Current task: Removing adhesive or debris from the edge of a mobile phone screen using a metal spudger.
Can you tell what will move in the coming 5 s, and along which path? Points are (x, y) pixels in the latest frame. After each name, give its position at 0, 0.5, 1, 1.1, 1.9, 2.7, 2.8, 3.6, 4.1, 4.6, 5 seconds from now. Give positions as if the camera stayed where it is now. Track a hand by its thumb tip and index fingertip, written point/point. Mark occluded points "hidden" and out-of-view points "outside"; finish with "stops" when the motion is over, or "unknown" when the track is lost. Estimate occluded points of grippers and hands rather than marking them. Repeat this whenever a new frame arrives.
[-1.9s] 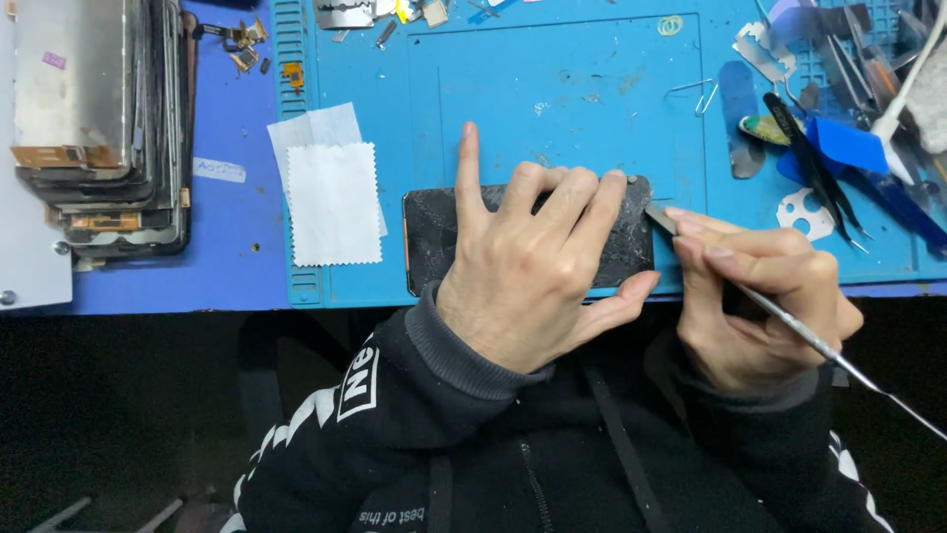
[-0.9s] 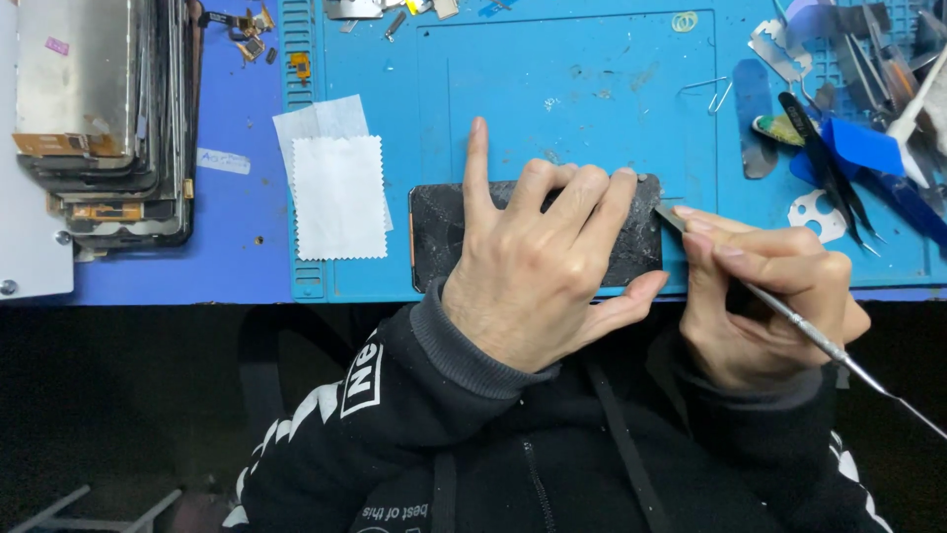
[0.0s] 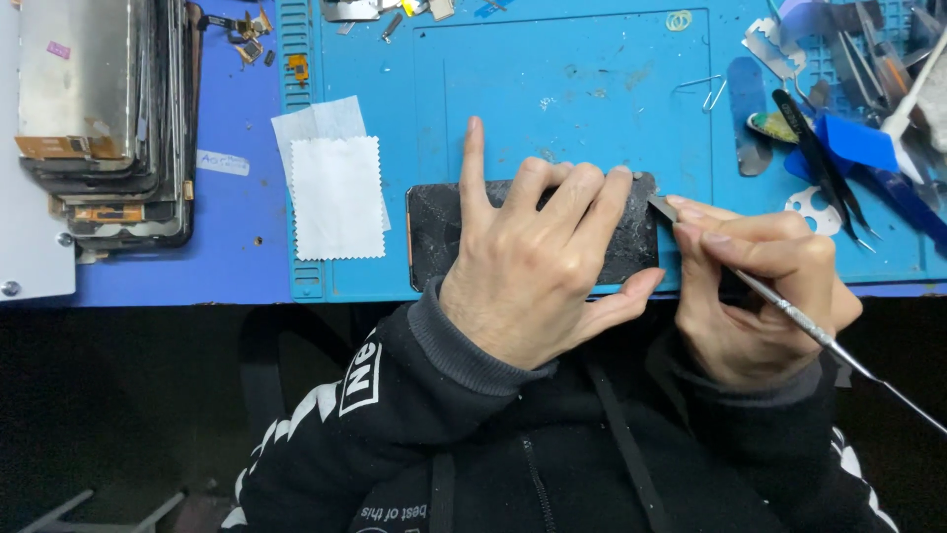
right hand: (677, 216)/(729, 237) (677, 217)/(723, 248) (679, 218)/(726, 249) (676, 215)/(722, 244) (671, 216)/(715, 237) (679, 215)/(718, 249) (685, 222)/(735, 254) (674, 216)/(718, 241) (682, 226)/(731, 258) (680, 214)/(726, 251) (680, 221)/(732, 258)

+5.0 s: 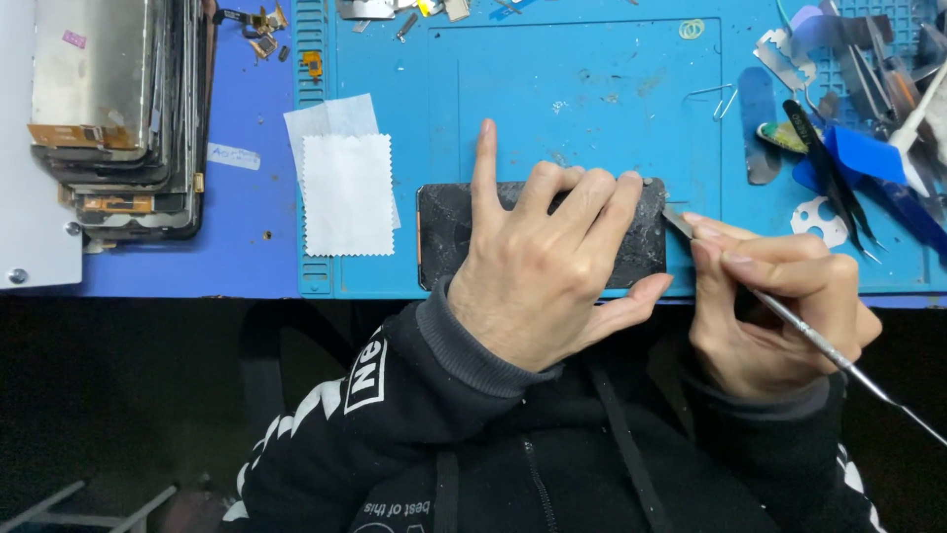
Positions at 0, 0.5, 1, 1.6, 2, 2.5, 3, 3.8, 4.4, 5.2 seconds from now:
metal spudger: (808, 330) (811, 327) (812, 323) (812, 322) (824, 301) (820, 308) (807, 318) (809, 322) (807, 321) (805, 314)
right hand: (695, 228)/(748, 266) (699, 233)/(750, 268) (703, 227)/(750, 260) (700, 216)/(746, 253) (721, 239)/(794, 246) (712, 234)/(769, 253) (695, 233)/(743, 259) (695, 226)/(743, 260) (695, 230)/(740, 259) (689, 220)/(737, 243)

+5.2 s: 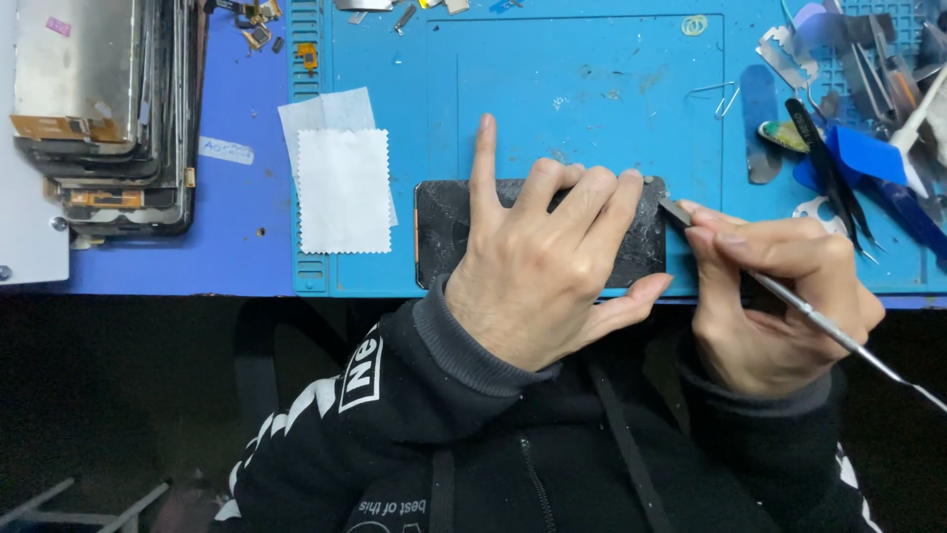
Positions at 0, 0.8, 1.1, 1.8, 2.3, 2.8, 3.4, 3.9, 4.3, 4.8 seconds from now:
right hand: (691, 215)/(741, 238) (685, 219)/(726, 237) (688, 224)/(727, 250) (691, 233)/(732, 259) (690, 222)/(730, 253) (684, 215)/(726, 237) (683, 219)/(727, 239) (686, 217)/(729, 249) (689, 218)/(725, 249) (687, 209)/(727, 234)

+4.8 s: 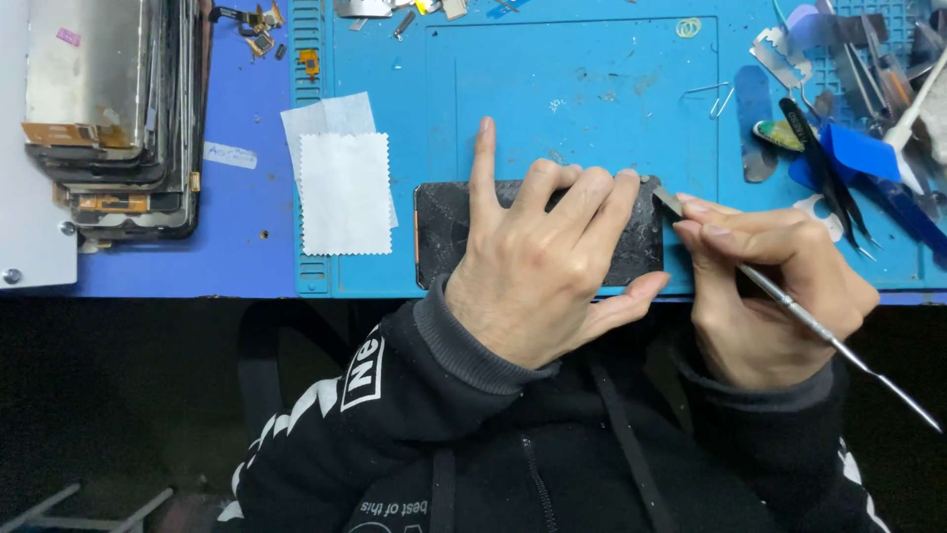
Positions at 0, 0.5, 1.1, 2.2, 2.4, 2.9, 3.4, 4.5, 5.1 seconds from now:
metal spudger: (795, 308) (799, 308) (795, 311) (825, 238) (843, 236) (897, 219) (906, 211) (908, 209) (788, 254)
left hand: (658, 285)/(624, 174) (662, 288)/(626, 170) (661, 286)/(627, 174) (657, 290)/(622, 179) (655, 290)/(622, 178) (655, 276)/(627, 177) (661, 252)/(636, 208) (687, 236)/(666, 225) (680, 250)/(693, 237)
right hand: (683, 209)/(722, 233) (685, 219)/(730, 251) (684, 216)/(726, 246) (713, 201)/(769, 218) (739, 209)/(792, 220) (829, 196)/(863, 199) (817, 185)/(855, 188) (779, 183)/(821, 183) (704, 255)/(718, 214)

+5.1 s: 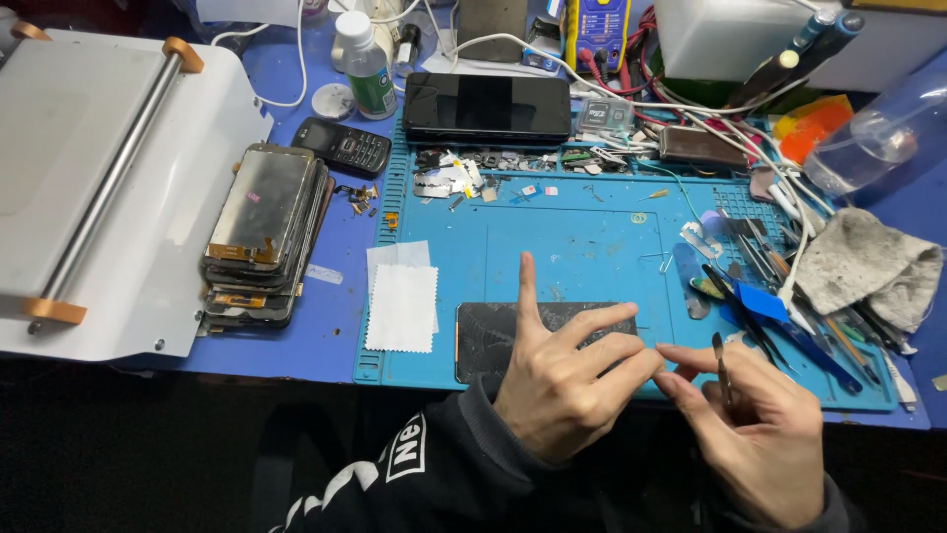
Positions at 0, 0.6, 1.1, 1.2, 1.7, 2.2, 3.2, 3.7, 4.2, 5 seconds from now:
metal spudger: (725, 382) (802, 501) (820, 527) (809, 497) (765, 382) (763, 385) (751, 405) (747, 420) (729, 419) (730, 430)
left hand: (642, 366)/(649, 358) (599, 359)/(601, 319) (613, 355)/(614, 319) (610, 352)/(613, 318) (475, 424)/(470, 377) (576, 412)/(584, 399) (605, 464)/(572, 366) (594, 443)/(575, 367) (591, 442)/(571, 366) (583, 440)/(565, 375)
right hand: (667, 383)/(671, 352) (767, 498)/(762, 481) (785, 498)/(793, 488) (778, 496)/(786, 491) (758, 393)/(762, 403) (764, 478)/(786, 486) (702, 390)/(737, 386) (685, 396)/(714, 403) (659, 398)/(695, 409) (660, 413)/(700, 424)

